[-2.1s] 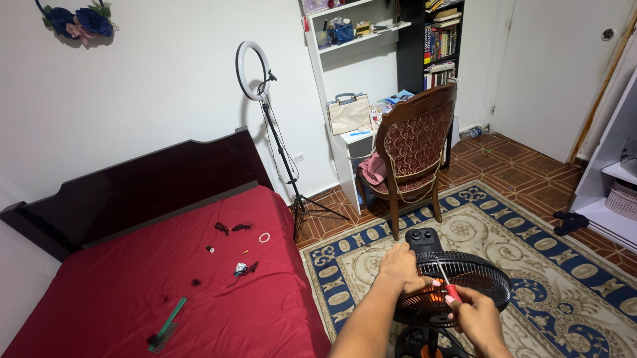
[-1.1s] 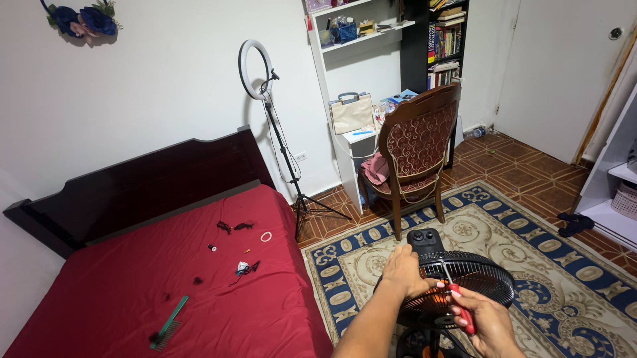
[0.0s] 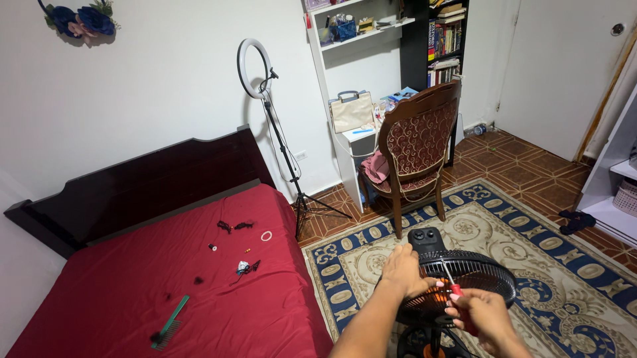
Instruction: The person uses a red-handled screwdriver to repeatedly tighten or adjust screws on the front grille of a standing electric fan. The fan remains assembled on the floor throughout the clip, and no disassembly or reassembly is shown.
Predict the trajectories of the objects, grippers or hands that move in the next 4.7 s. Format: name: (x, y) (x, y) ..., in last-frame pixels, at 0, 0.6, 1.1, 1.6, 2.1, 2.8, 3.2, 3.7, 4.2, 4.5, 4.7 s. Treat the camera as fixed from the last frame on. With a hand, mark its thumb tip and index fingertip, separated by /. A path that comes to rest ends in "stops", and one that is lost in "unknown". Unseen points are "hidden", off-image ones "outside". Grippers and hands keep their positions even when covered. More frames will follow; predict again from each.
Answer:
right hand: (456, 297)/(450, 295) (455, 300)/(460, 288) (461, 289)/(453, 292) (459, 295)/(464, 283) (459, 296)/(453, 302) (459, 296)/(464, 292) (459, 293)/(462, 296) (457, 299)/(463, 284) (460, 291)/(455, 288) (463, 294)/(455, 297) (460, 295)/(464, 292)

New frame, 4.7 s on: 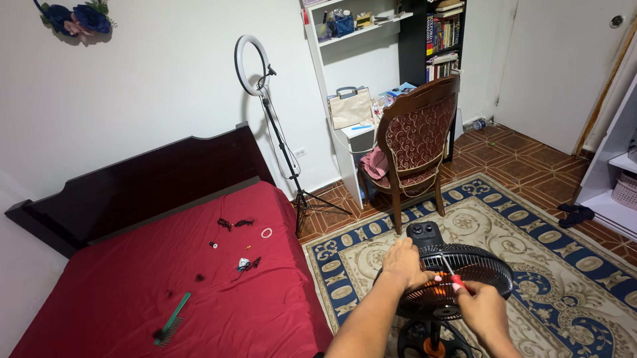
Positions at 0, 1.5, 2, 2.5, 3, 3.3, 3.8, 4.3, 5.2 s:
left hand: (436, 278)/(412, 256) (438, 282)/(412, 260) (433, 279)/(411, 255) (435, 281)/(411, 257) (436, 281)/(411, 258) (436, 280)/(411, 257) (436, 281)/(412, 256) (437, 281)/(411, 255) (439, 262)/(449, 249)
right hand: (459, 289)/(464, 286) (455, 292)/(463, 284) (455, 292)/(448, 298) (452, 296)/(462, 287) (457, 292)/(451, 300) (455, 293)/(460, 296) (454, 294)/(462, 294) (455, 298)/(459, 295) (471, 295)/(462, 296)

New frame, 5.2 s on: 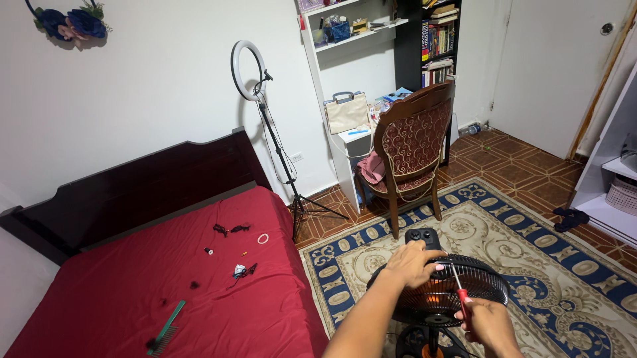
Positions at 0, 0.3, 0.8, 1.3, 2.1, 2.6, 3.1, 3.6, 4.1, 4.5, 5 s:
right hand: (469, 300)/(460, 302) (464, 298)/(458, 299) (460, 302)/(466, 287) (460, 300)/(460, 300) (459, 302)/(460, 302) (459, 305)/(470, 298) (458, 303)/(459, 298) (455, 302)/(459, 296) (461, 295)/(458, 293) (451, 302)/(465, 293) (457, 298)/(453, 296)

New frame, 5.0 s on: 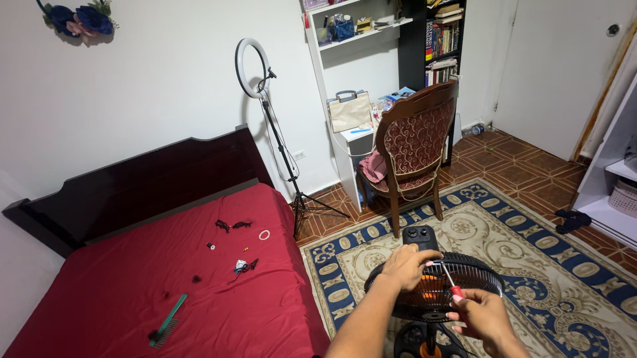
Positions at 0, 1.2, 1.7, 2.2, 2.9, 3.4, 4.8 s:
left hand: (430, 263)/(439, 256) (420, 261)/(432, 252) (418, 262)/(433, 254) (416, 260)/(432, 252) (418, 261)/(433, 254) (434, 260)/(434, 257) (441, 257)/(432, 257)
right hand: (456, 297)/(453, 296) (441, 300)/(445, 296) (443, 293)/(442, 301) (441, 291)/(442, 291) (452, 285)/(442, 293) (447, 292)/(449, 293) (448, 299)/(444, 301)

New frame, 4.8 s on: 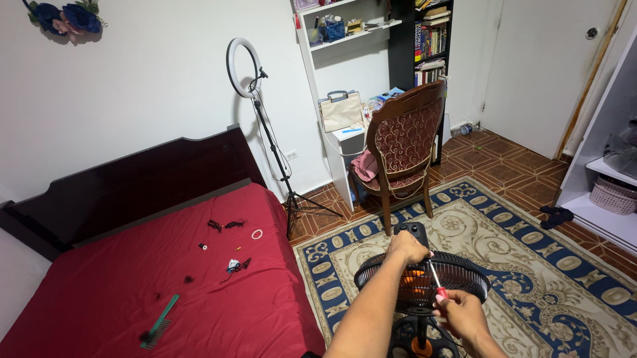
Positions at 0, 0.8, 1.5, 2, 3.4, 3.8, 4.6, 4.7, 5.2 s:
red-handled screwdriver: (441, 291) (442, 290) (445, 289) (442, 289) (459, 287) (453, 270) (443, 272) stops
left hand: (431, 254)/(422, 254) (428, 252)/(412, 246) (425, 259)/(422, 254) (428, 256)/(420, 250) (400, 235)/(403, 231) (401, 234)/(416, 234) (426, 262)/(426, 254) stops
right hand: (438, 295)/(435, 297) (438, 300)/(443, 291) (444, 294)/(450, 286) (442, 297)/(447, 288) (441, 280)/(451, 285) (434, 267)/(441, 268) stops

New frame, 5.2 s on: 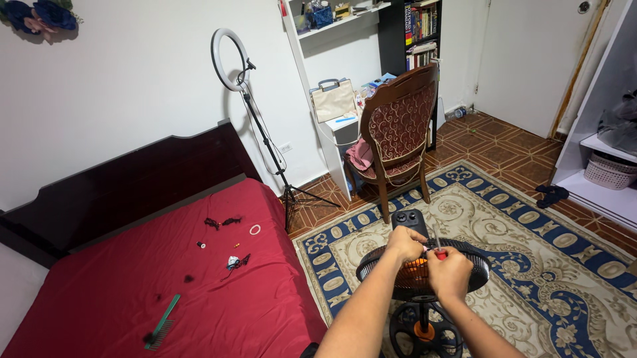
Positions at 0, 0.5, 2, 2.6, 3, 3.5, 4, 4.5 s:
red-handled screwdriver: (441, 255) (447, 254) (445, 249) (451, 248) (468, 242) (471, 247) (455, 267) (459, 260)
left hand: (423, 248)/(426, 240) (426, 250)/(424, 241) (406, 219)/(438, 228) (409, 224)/(436, 231) (421, 234)/(423, 229) (412, 234)/(406, 238) (404, 256)/(384, 240) (400, 250)/(380, 238)
right hand: (431, 250)/(439, 250) (432, 249)/(441, 256) (430, 246)/(433, 247) (432, 242)/(433, 247) (453, 235)/(445, 236) (445, 270)/(451, 237) (442, 294)/(442, 244) (442, 284)/(442, 243)

